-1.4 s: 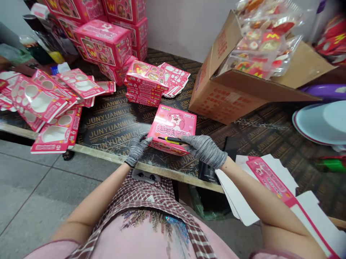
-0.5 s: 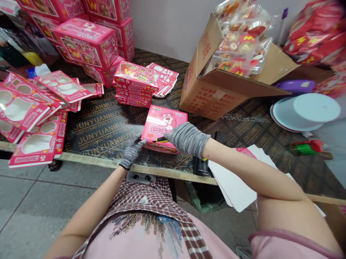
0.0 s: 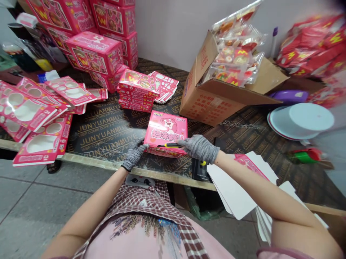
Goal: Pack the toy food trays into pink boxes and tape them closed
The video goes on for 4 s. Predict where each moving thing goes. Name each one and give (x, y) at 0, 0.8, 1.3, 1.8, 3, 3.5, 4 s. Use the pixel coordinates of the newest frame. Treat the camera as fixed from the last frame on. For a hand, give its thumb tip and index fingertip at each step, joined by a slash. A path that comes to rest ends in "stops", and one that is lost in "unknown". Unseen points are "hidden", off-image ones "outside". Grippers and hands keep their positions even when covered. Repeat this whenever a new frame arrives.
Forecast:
yellow and black utility knife: (173, 145) (174, 148) (172, 147) (172, 144) (243, 148) (239, 147) (239, 147)
left hand: (150, 144)/(148, 140) (152, 148)/(151, 147) (151, 147)/(151, 146) (152, 147)/(150, 146) (150, 144)/(158, 127) (154, 144)/(157, 137) (156, 143)/(157, 135)
right hand: (182, 147)/(178, 143) (183, 151)/(178, 145) (181, 150)/(176, 145) (181, 140)/(179, 140) (246, 143)/(252, 143) (171, 148)/(171, 135) unknown

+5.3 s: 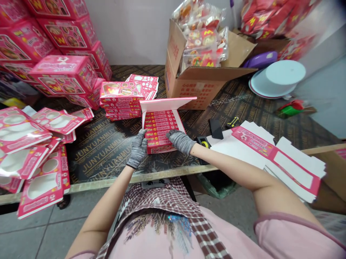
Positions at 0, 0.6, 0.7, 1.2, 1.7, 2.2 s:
slim pink toy food box: (161, 147) (161, 147) (161, 147) (161, 147) (171, 146) (179, 139)
left hand: (145, 138)/(147, 131) (157, 145)/(151, 133) (160, 147)/(153, 135) (167, 147)/(165, 147) (166, 144)/(168, 139) (165, 142)/(167, 134)
right hand: (172, 140)/(167, 136) (173, 142)/(167, 137) (171, 144)/(165, 137) (182, 139)/(181, 134) (184, 142)/(180, 138) (183, 144)/(182, 126)

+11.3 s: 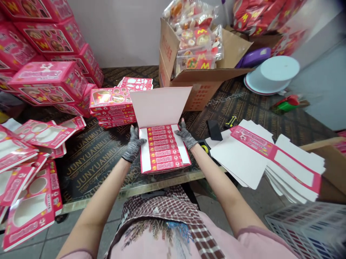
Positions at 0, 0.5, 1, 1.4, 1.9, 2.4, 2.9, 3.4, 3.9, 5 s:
pink cartoon display box: (163, 147) (163, 147) (164, 149) (166, 150) (164, 149) (165, 143) (164, 141) (167, 142) (168, 142) (165, 141)
left hand: (147, 136)/(136, 123) (157, 162)/(157, 148) (151, 169)/(153, 164) (153, 175)/(157, 170) (167, 175)/(169, 171) (185, 160)/(187, 156) (193, 156)/(195, 157) (180, 160)/(182, 158) (181, 162)/(183, 158) (183, 158)/(181, 159)
right hand: (173, 128)/(177, 118) (179, 161)/(176, 148) (184, 166)/(179, 159) (190, 166)/(185, 159) (187, 171)/(181, 167) (211, 159)/(212, 160) (215, 162)/(214, 163) (219, 168)/(213, 168) (192, 163)/(186, 164) (212, 167)/(212, 169)

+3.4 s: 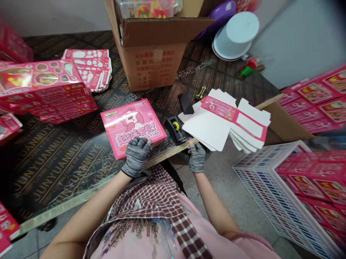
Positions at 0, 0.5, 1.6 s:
right hand: (188, 141)/(184, 143) (160, 144)/(155, 146) (184, 141)/(185, 143)

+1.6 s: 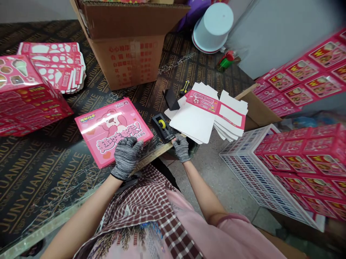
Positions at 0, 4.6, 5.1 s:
left hand: (140, 143)/(140, 144) (74, 158)/(67, 146) (105, 167)/(103, 157)
right hand: (173, 139)/(174, 141) (200, 129)/(213, 128) (208, 128)/(216, 127)

